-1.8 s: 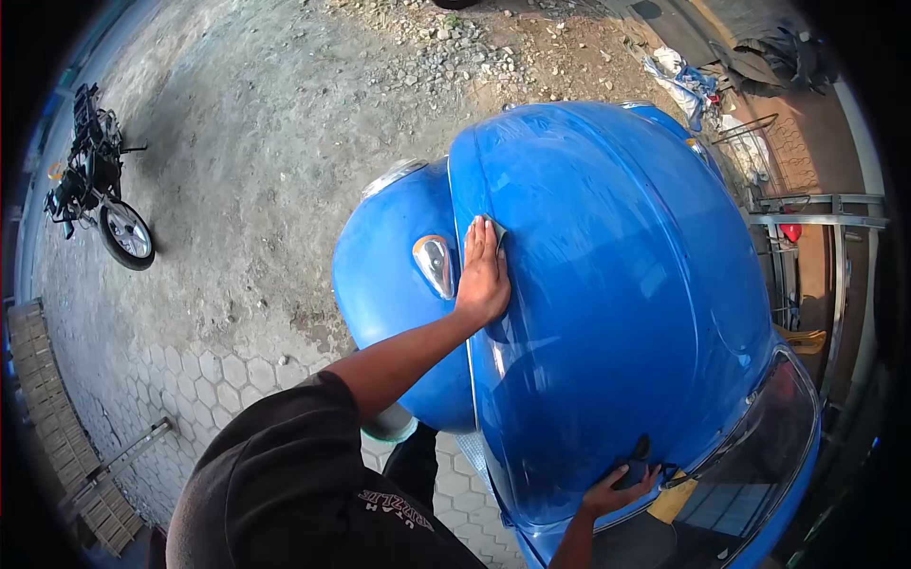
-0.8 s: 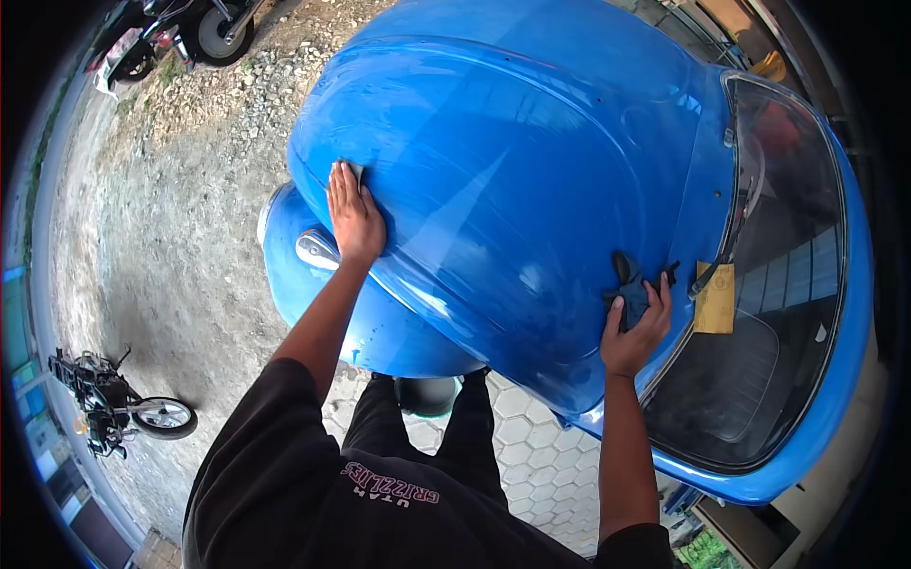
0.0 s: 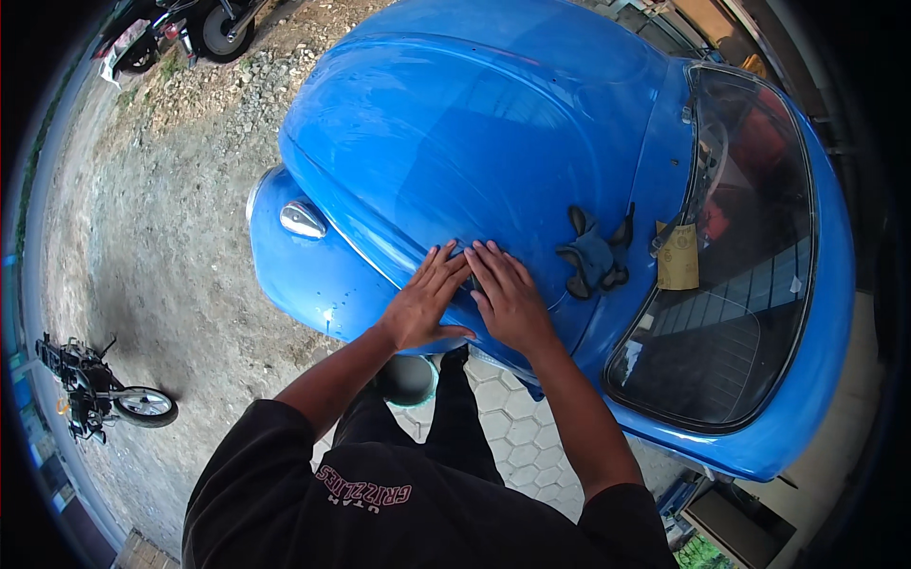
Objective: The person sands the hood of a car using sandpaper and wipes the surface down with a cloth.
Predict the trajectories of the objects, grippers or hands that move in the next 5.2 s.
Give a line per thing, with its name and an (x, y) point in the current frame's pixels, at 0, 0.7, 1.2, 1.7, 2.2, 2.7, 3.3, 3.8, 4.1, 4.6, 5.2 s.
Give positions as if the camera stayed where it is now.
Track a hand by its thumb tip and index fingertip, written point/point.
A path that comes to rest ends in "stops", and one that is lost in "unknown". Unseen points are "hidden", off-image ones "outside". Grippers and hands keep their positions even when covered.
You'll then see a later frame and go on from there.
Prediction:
folded grey and yellow sandpaper: (464, 265) (418, 213) (422, 227) (476, 279) (428, 229) (404, 182) (491, 193) (532, 193) (560, 178) (558, 157) (488, 174)
left hand: (473, 323)/(474, 257) (355, 149)/(324, 143) (352, 150)/(323, 147) (350, 152)/(315, 155) (313, 169)/(308, 164) (333, 167)/(319, 160) (370, 154)/(332, 141) unknown
right hand: (476, 293)/(472, 250) (386, 275)/(396, 212) (408, 291)/(397, 232) (459, 313)/(466, 259) (430, 271)/(409, 225) (397, 216)/(390, 172) (507, 205)/(512, 170) (538, 229)/(541, 189) (572, 187)/(588, 162) (569, 170)/(585, 163) (486, 192)/(481, 149)

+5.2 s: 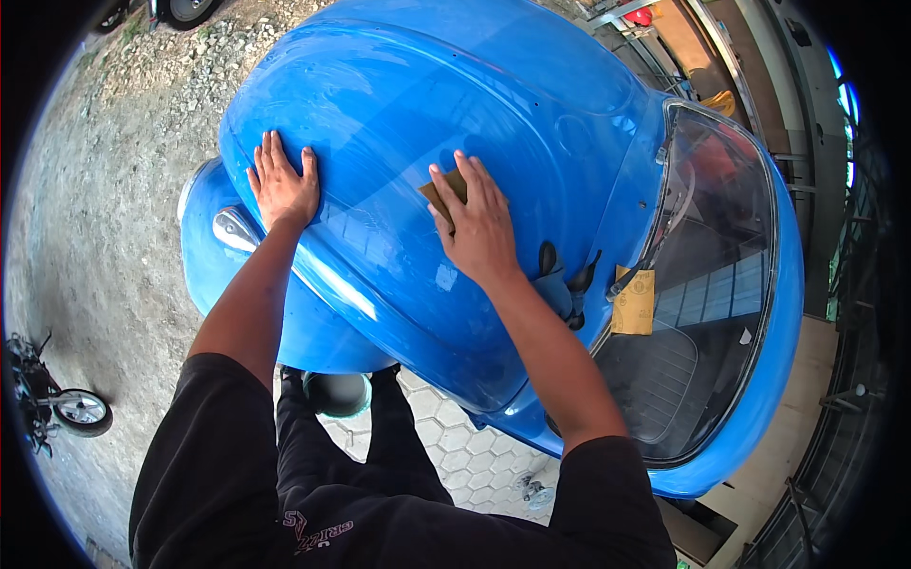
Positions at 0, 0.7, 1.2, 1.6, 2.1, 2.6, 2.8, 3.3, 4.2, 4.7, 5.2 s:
folded grey and yellow sandpaper: (447, 196) (402, 249) (394, 246) (460, 318) (474, 323) (464, 312) (521, 230) (552, 212) (499, 274) (517, 249) (536, 196)
right hand: (441, 215)/(443, 167) (389, 293)/(381, 238) (384, 296)/(368, 242) (453, 355)/(434, 311) (463, 361)/(443, 324) (447, 338)/(447, 293) (488, 253)/(505, 210) (526, 222)/(550, 190) (471, 301)/(484, 257) (477, 268)/(501, 227) (518, 208)/(525, 171)

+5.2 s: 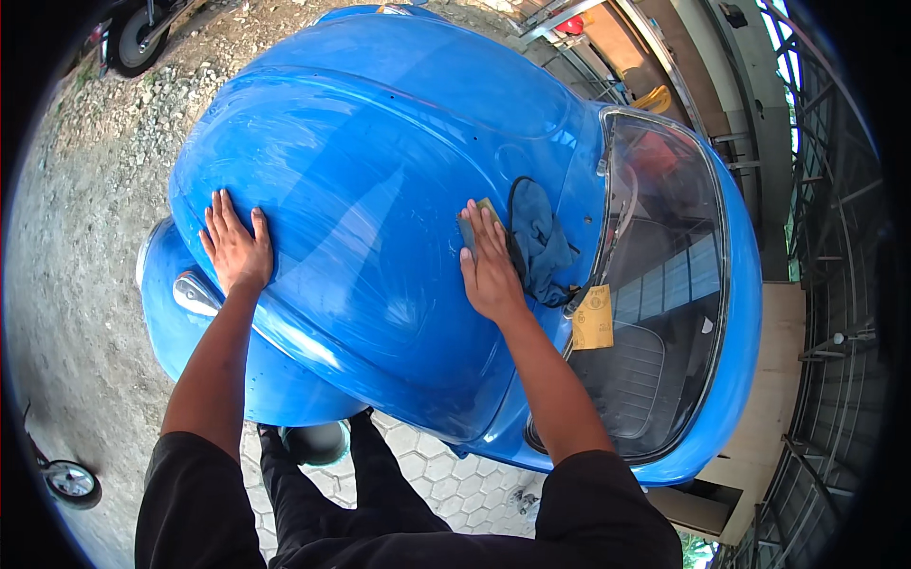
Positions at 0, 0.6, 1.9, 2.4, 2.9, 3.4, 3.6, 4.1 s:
folded grey and yellow sandpaper: (480, 228) (434, 152) (335, 94) (372, 127) (411, 146) (372, 230) (387, 229) (441, 323)
right hand: (463, 242)/(466, 205) (426, 170)/(410, 141) (324, 125)/(314, 102) (371, 159)/(358, 127) (399, 170)/(393, 142) (353, 259)/(355, 215) (401, 274)/(401, 244) (500, 308)/(513, 280)

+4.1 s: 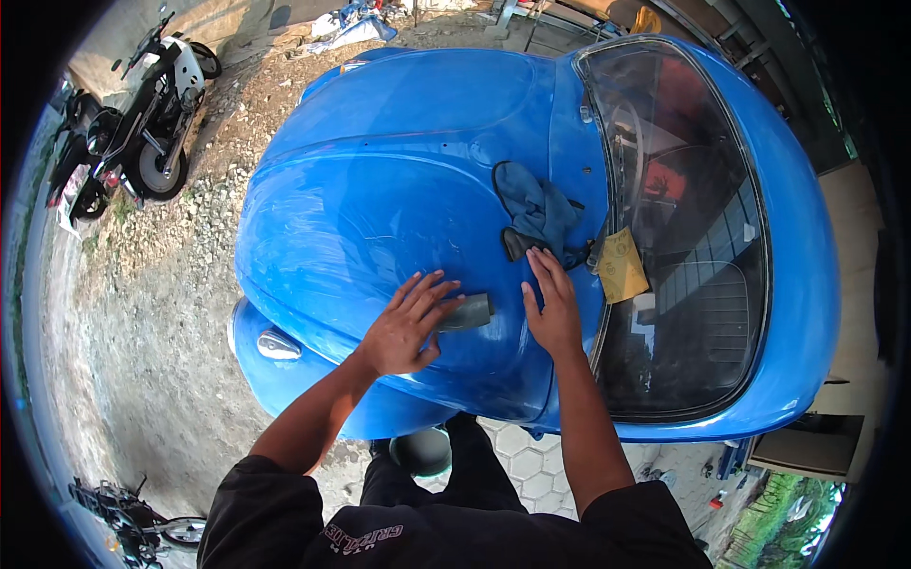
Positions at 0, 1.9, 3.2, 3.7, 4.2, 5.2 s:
folded grey and yellow sandpaper: (461, 313) hidden (440, 312) (449, 310) (447, 306) hidden
blue cloth with dark trim: (538, 213) (444, 308) (441, 209) (528, 222) (528, 235) (528, 235)
left hand: (431, 331)/(459, 297) (434, 323)/(415, 221) (415, 212)/(421, 197) (438, 317)/(450, 299) (431, 320)/(448, 285) (470, 297)/(470, 248)
right hand: (526, 284)/(529, 255) (417, 291)/(423, 275) (417, 166)/(423, 188) (533, 228)/(560, 192) (518, 256)/(526, 218) (523, 261)/(532, 223)

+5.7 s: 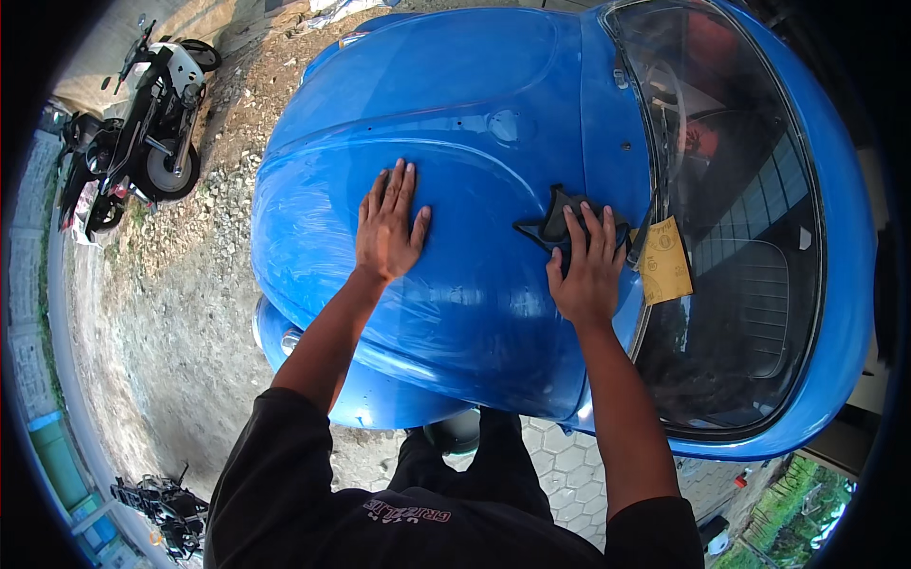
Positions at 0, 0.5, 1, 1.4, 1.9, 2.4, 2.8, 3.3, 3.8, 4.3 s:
folded grey and yellow sandpaper: hidden hidden hidden (391, 196) (386, 197) (447, 248) (401, 200) (457, 222) (394, 159) (441, 179)
left hand: (438, 223)/(420, 176) (380, 175)/(348, 150) (393, 189)/(357, 162) (424, 220)/(408, 175) (385, 196)/(367, 187) (447, 268)/(459, 227) (416, 222)/(410, 189) (419, 201)/(414, 171) (411, 173)/(411, 147) (449, 201)/(456, 172)

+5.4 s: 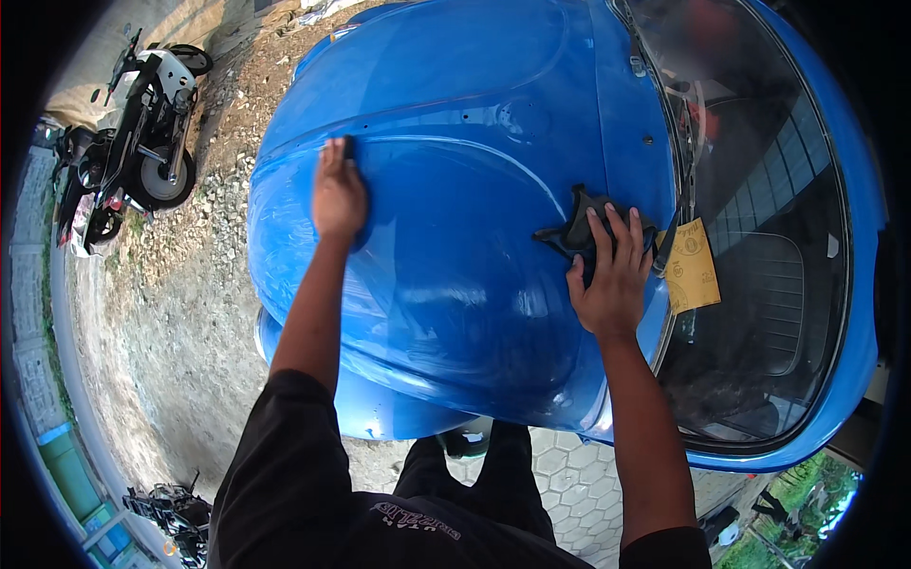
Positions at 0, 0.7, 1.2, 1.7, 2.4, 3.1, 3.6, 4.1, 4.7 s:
folded grey and yellow sandpaper: (340, 149) (292, 179) (318, 172) (294, 196) (515, 252) (339, 211) (433, 236) (427, 252) (351, 265)
left hand: (349, 161)/(341, 139) (302, 184)/(289, 168) (346, 179)/(332, 158) (306, 203)/(292, 188) (505, 273)/(517, 233) (351, 225)/(337, 197) (445, 269)/(444, 228) (436, 284)/(439, 245) (365, 282)/(351, 252)
right hand: (583, 260)/(593, 212) (570, 255)/(578, 206) (580, 258)/(590, 209) (574, 252)/(584, 205) (583, 254)/(591, 207) (593, 238)/(599, 195) (602, 240)/(609, 196) unknown

